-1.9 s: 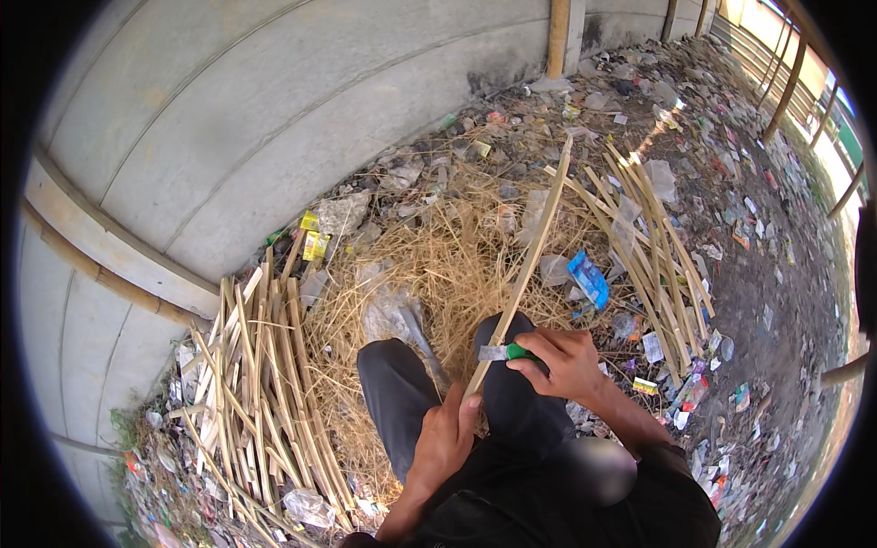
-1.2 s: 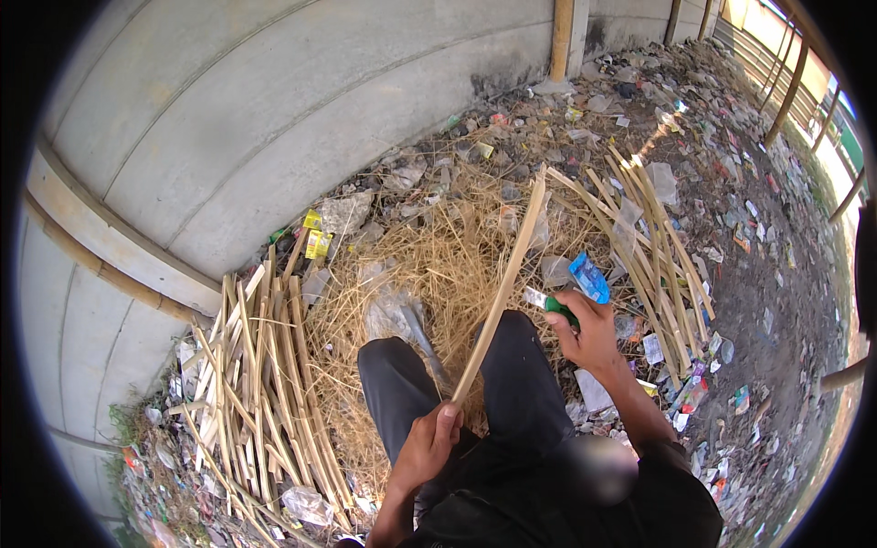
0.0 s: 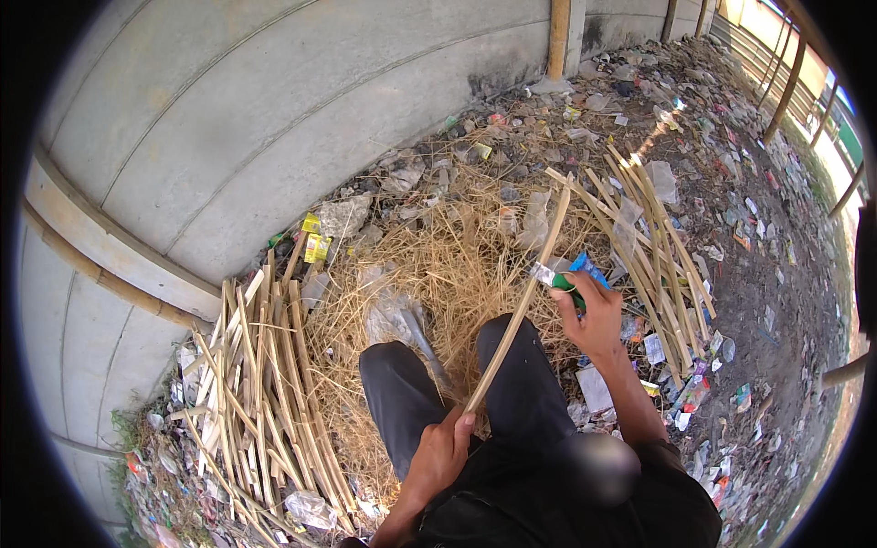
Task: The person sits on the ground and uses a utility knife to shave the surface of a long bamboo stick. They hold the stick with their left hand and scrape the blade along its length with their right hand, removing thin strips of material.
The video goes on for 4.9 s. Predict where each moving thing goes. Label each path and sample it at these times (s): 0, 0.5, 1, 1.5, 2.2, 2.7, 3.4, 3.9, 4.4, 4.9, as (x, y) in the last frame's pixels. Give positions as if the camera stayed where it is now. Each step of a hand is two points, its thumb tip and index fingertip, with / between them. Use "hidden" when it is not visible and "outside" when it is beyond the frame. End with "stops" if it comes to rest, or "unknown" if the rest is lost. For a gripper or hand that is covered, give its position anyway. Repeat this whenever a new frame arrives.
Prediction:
long bamboo strip: (525, 304) (493, 296) (492, 294) (501, 297) (509, 292) (529, 274) (526, 273) (529, 277) (525, 285) (518, 332)
green utility knife: (559, 281) (589, 274) (597, 291) (598, 294) (591, 275) (503, 372) (498, 364) (507, 353) (515, 333) (580, 241)
left hand: (466, 410)/(468, 429) (439, 409)/(446, 431) (440, 405)/(445, 427) (448, 407)/(452, 427) (456, 402)/(459, 417) (460, 391)/(483, 420) (462, 387)/(483, 424) (460, 392)/(475, 432) (456, 403)/(468, 437) (447, 422)/(454, 461)
right hand: (549, 294)/(561, 281) (580, 277)/(592, 264) (595, 313)/(600, 281) (598, 309)/(590, 283) (583, 288)/(594, 275) (499, 388)/(514, 363) (497, 378)/(507, 357) (506, 367)/(516, 349) (513, 346)/(526, 327) (576, 244)/(587, 242)

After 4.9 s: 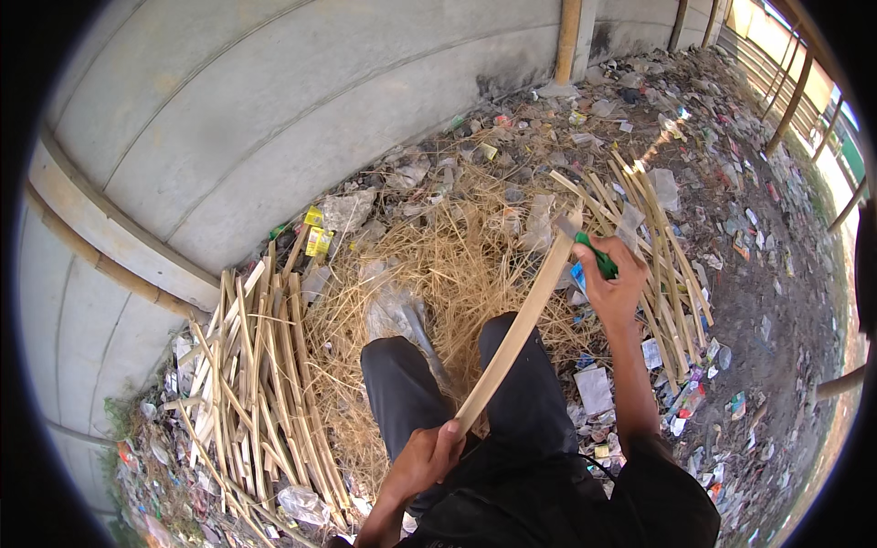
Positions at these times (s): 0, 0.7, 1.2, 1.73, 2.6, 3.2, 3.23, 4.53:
long bamboo strip: (522, 330) (488, 313) (516, 323) (523, 326) (536, 294) (524, 288) (524, 288) (526, 295)
green utility knife: (585, 242) (577, 275) (582, 288) (584, 303) (554, 329) (513, 351) (513, 351) (507, 365)
left hand: (450, 419)/(454, 458) (433, 403)/(454, 433) (445, 406)/(468, 434) (465, 385)/(509, 392) (483, 378)/(490, 393) (488, 375)/(477, 372) (488, 375)/(476, 371) (482, 380)/(483, 378)
right hand: (581, 245)/(592, 244) (566, 276)/(558, 269) (548, 296)/(540, 296) (547, 312)/(539, 313) (541, 342)/(554, 319) (511, 365)/(521, 342) (510, 364)/(521, 342) (502, 377)/(512, 355)

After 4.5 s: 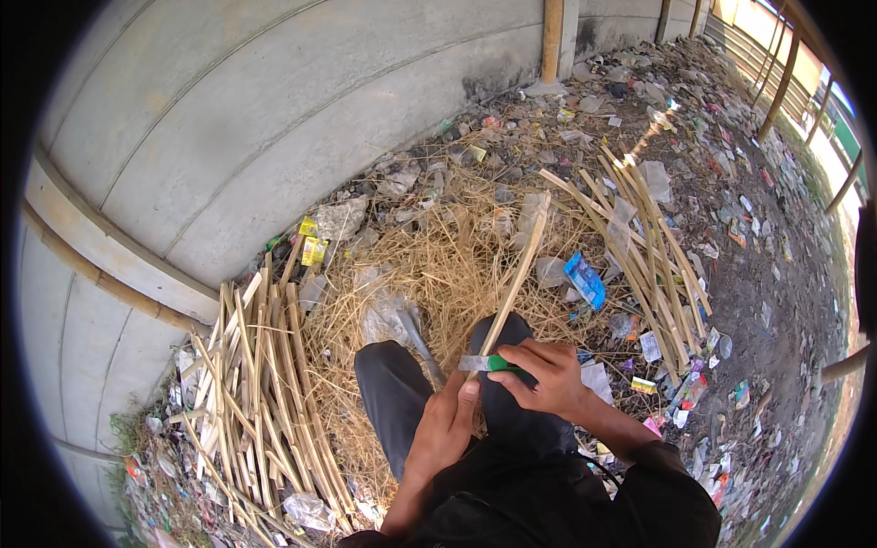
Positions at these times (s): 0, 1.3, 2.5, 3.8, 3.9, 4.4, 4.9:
long bamboo strip: (511, 293) (489, 306) (496, 326) (490, 326) (492, 332) (492, 322) (491, 316)
green utility knife: (495, 363) (503, 345) (546, 302) (521, 324) (541, 299) (508, 351) (488, 365)
left hand: (470, 378)/(474, 377) (458, 381)/(465, 397) (466, 390)/(469, 406) (476, 387)/(451, 383) (476, 396)/(452, 395) (476, 385)/(451, 386) (483, 378)/(452, 368)
right hand: (490, 376)/(500, 353) (500, 357)/(508, 338) (538, 310)/(548, 297) (510, 337)/(528, 324) (534, 305)/(553, 296) (500, 364)/(517, 347) (486, 376)/(501, 362)

